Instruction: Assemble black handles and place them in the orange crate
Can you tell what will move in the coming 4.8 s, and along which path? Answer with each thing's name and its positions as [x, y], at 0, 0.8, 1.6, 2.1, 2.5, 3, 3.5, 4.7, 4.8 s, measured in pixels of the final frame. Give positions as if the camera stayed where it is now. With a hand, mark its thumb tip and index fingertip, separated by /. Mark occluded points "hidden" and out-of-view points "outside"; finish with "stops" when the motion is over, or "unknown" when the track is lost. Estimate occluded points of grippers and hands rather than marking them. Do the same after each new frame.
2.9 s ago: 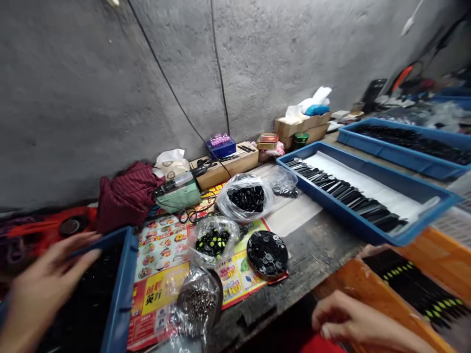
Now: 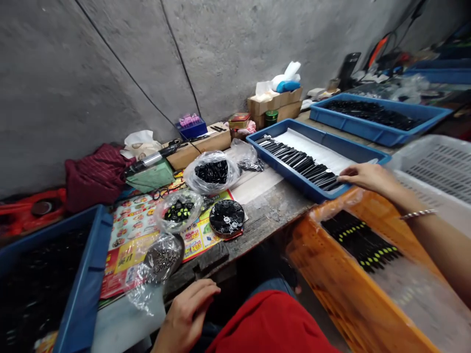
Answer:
flat black plastic strip: hidden [319, 205] [246, 279] [242, 272] [255, 273] hidden hidden hidden [241, 224]
left hand: [208, 300]/[220, 294] [239, 271]/[248, 277] [230, 283]/[235, 299] [226, 279]/[232, 291] [205, 250]/[210, 241] [174, 204]/[173, 209] [170, 202]/[167, 200] [188, 217]/[193, 215] [205, 220]/[212, 219]
right hand: [338, 178]/[341, 179] [334, 202]/[331, 200] [253, 271]/[256, 279] [250, 274]/[250, 264] [258, 249]/[261, 259] [195, 219]/[193, 223] [195, 210]/[192, 212] [211, 204]/[208, 210] [230, 215]/[227, 223]

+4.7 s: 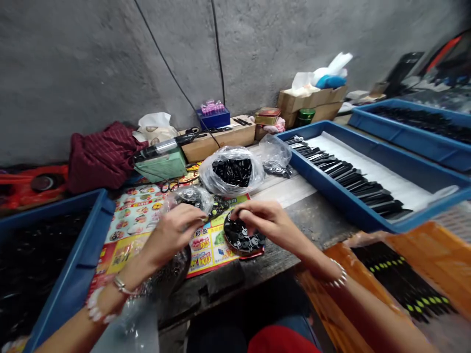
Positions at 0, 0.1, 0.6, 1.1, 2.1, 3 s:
flat black plastic strip: hidden [278, 248] [277, 330] [276, 338] [272, 338] [284, 338]
left hand: [202, 221]/[208, 220] [224, 230]/[232, 230] [245, 232]/[252, 234] [242, 232]/[253, 233] [247, 235]/[251, 234] [251, 308]/[267, 320]
right hand: [238, 213]/[232, 220] [265, 233]/[255, 240] [274, 321]/[263, 331] [272, 330]/[262, 339] [270, 334]/[261, 343] [274, 326]/[261, 320]

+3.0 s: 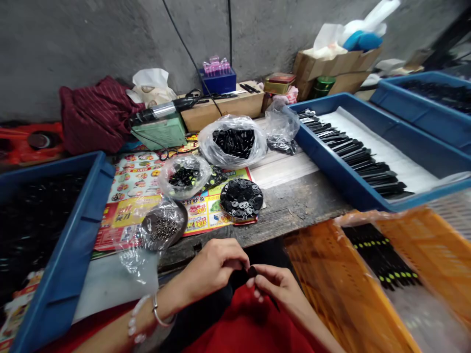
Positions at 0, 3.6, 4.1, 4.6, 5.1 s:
flat black plastic strip: [263, 287] hidden [256, 280] [256, 272] [253, 277]
glossy black handle piece: hidden [77, 262] [229, 270] [236, 273] [239, 280]
left hand: [238, 263]/[251, 272] [57, 262]/[60, 248] [221, 281]/[226, 271] [235, 291]/[237, 281] [237, 302]/[243, 290]

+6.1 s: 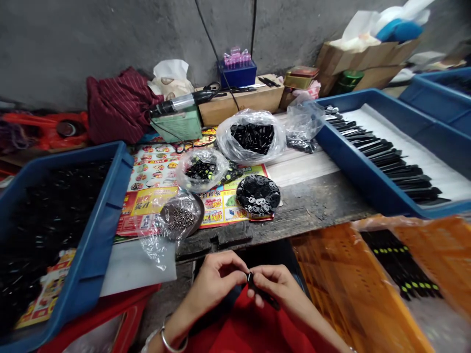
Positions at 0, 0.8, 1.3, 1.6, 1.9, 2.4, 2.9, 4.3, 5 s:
flat black plastic strip: [263, 293] [253, 279] [284, 169] [276, 157] [276, 155] [298, 194] [264, 274] [256, 271] [256, 270]
glossy black handle piece: [249, 281] hidden hidden hidden hidden hidden hidden [244, 263] hidden
small round black cap: hidden hidden hidden hidden hidden hidden [230, 217] [241, 257] [252, 264]
left hand: [244, 275]/[249, 278] [251, 215]/[260, 212] [234, 159]/[242, 157] [235, 150]/[240, 149] [234, 131]/[236, 128] [234, 132]/[238, 130] [231, 207]/[224, 208] [246, 243]/[233, 249] [247, 259]/[250, 264]
right hand: [252, 275]/[243, 285] [254, 276]/[249, 294] [286, 171]/[279, 172] [277, 159]/[273, 161] [277, 159]/[272, 162] [299, 190]/[287, 197] [258, 265]/[248, 275] [253, 265]/[246, 280] [253, 264]/[244, 275]

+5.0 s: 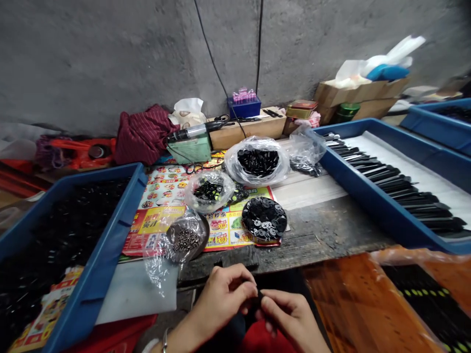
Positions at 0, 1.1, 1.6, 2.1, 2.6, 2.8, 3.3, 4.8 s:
flat black plastic strip: [264, 304] [255, 317] [256, 310] [256, 303] [256, 297] [258, 293] [265, 298] [262, 319]
glossy black handle piece: hidden [239, 332] [242, 314] [245, 299] [247, 287] [248, 282] [254, 285] [246, 310]
small round black cap: [259, 296] [250, 311] [251, 304] [252, 298] [253, 292] [254, 287] [261, 291] [256, 314]
left hand: [254, 289]/[258, 296] [248, 324]/[258, 308] [180, 245]/[188, 236] [180, 240]/[186, 239] [198, 256]/[200, 254] [225, 270]/[226, 268] [255, 294]/[258, 296] [255, 326]/[260, 312]
right hand: [260, 296]/[251, 309] [252, 314]/[250, 339] unknown

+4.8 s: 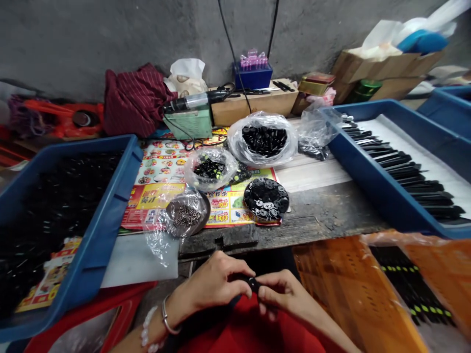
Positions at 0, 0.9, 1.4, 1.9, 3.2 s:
flat black plastic strip: [258, 287] [254, 300] [259, 293] [258, 295] hidden
glossy black handle piece: [243, 279] [244, 297] [244, 286] [242, 287] [222, 252]
small round black cap: [252, 283] [251, 298] [254, 289] [254, 293] hidden
left hand: [251, 293]/[256, 282] [254, 316]/[252, 311] [252, 300]/[253, 294] [251, 300]/[254, 292] [213, 254]/[222, 246]
right hand: [256, 292]/[248, 304] [253, 298]/[255, 320] [257, 298]/[256, 317] [254, 298]/[254, 315] [240, 206]/[229, 203]

